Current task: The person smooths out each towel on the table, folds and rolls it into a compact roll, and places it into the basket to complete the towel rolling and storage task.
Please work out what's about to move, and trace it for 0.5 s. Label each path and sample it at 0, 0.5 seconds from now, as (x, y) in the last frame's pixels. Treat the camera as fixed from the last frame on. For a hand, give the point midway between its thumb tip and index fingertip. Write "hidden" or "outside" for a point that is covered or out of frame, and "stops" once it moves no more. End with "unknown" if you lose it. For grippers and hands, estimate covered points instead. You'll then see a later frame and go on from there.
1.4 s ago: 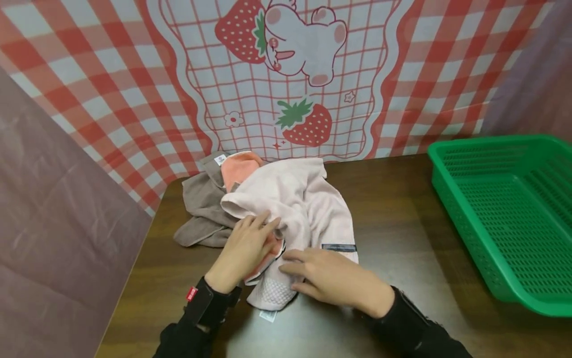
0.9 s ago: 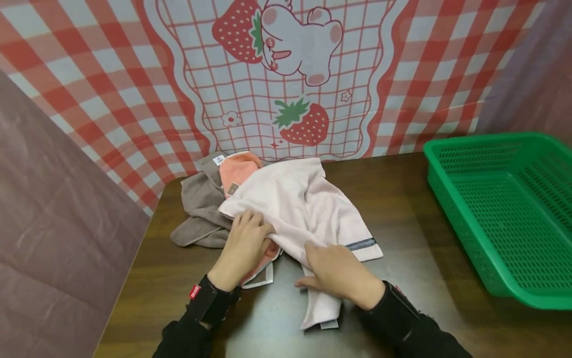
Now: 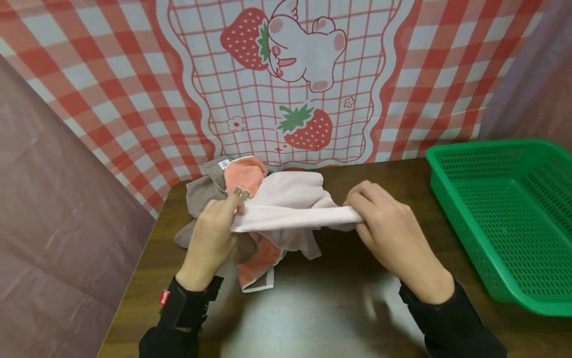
pale pink towel: (293, 211) (293, 230)
left hand: (244, 216) (208, 193)
right hand: (350, 215) (367, 222)

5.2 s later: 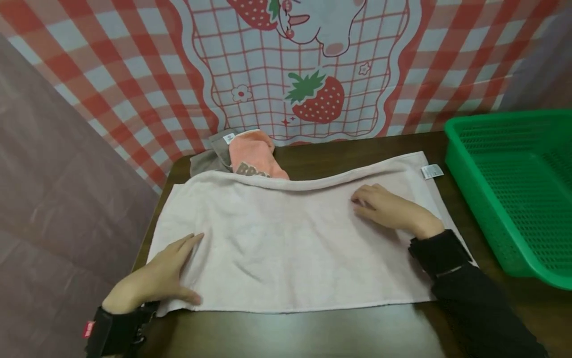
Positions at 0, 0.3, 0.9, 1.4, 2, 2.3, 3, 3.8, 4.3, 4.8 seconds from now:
pale pink towel: (299, 244) (300, 238) (299, 231) (301, 230) (301, 230) (300, 232) (298, 225) (293, 202) (292, 192) (288, 195)
left hand: (210, 263) (193, 286) (186, 273) (182, 267) (159, 281) (160, 281) (125, 261) (125, 194) (149, 166) (162, 163)
right hand: (357, 201) (356, 189) (425, 266) (433, 279) (441, 272) (436, 255) (500, 240) (467, 162) (431, 137) unknown

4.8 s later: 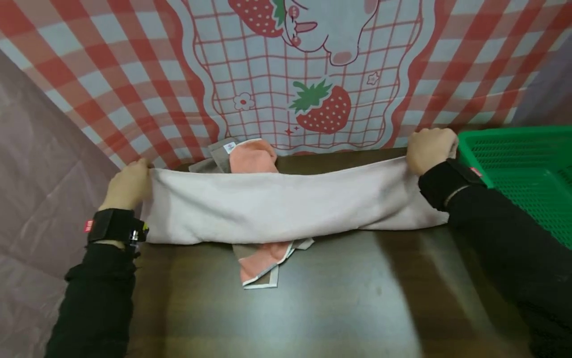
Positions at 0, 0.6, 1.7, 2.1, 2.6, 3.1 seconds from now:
pale pink towel: (290, 206) (296, 201) (297, 196) (297, 205) (321, 199) hidden
left hand: (159, 171) (334, 222) (344, 206) (357, 215) (316, 216) unknown

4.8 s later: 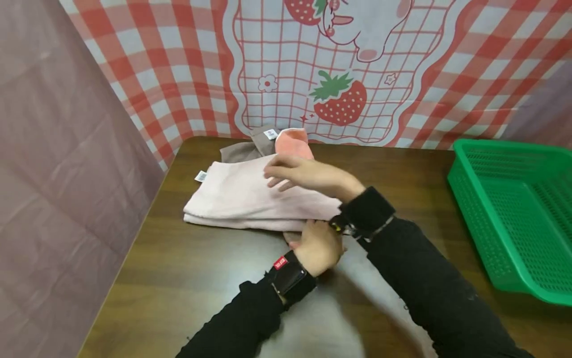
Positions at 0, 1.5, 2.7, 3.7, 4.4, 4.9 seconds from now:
pale pink towel: (259, 194) (305, 204) (334, 239) (351, 223) (361, 226) (361, 222)
orange bear-print towel: (293, 145) (293, 145) (304, 162) (283, 149) stops
gray-brown towel: (246, 150) (246, 150) (243, 176) stops
left hand: (342, 241) (291, 216) (304, 184) (395, 228) (368, 226) (373, 228)
right hand: (271, 173) (351, 195) (403, 236) (415, 212) (378, 221) (402, 214)

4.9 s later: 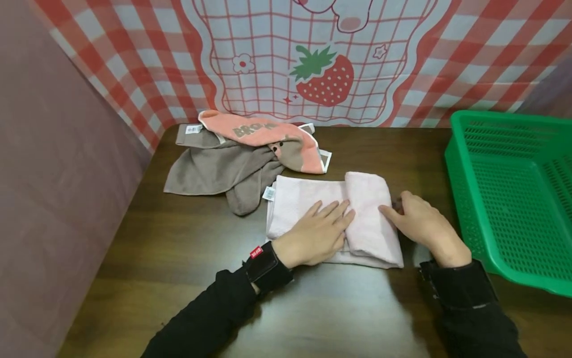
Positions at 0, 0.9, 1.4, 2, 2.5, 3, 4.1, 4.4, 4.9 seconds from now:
pale pink towel: (344, 214) (330, 219) (316, 219) (323, 217) (337, 215) (325, 209) (312, 220) stops
left hand: (355, 222) (338, 225) (322, 197) (328, 217) (340, 217) (324, 213) (315, 199) (318, 206) (311, 218)
right hand: (388, 205) (347, 204) (324, 211) (343, 220) (360, 211) (340, 198) (325, 216) (321, 222) (329, 224)

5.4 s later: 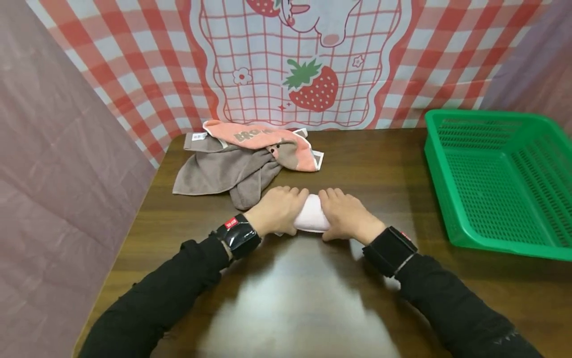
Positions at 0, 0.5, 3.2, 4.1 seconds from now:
pale pink towel: (311, 214) (377, 185) (515, 229) (515, 229)
left hand: (306, 213) (360, 187) (498, 187) (304, 155)
right hand: (330, 219) (389, 194) (484, 174) (337, 185)

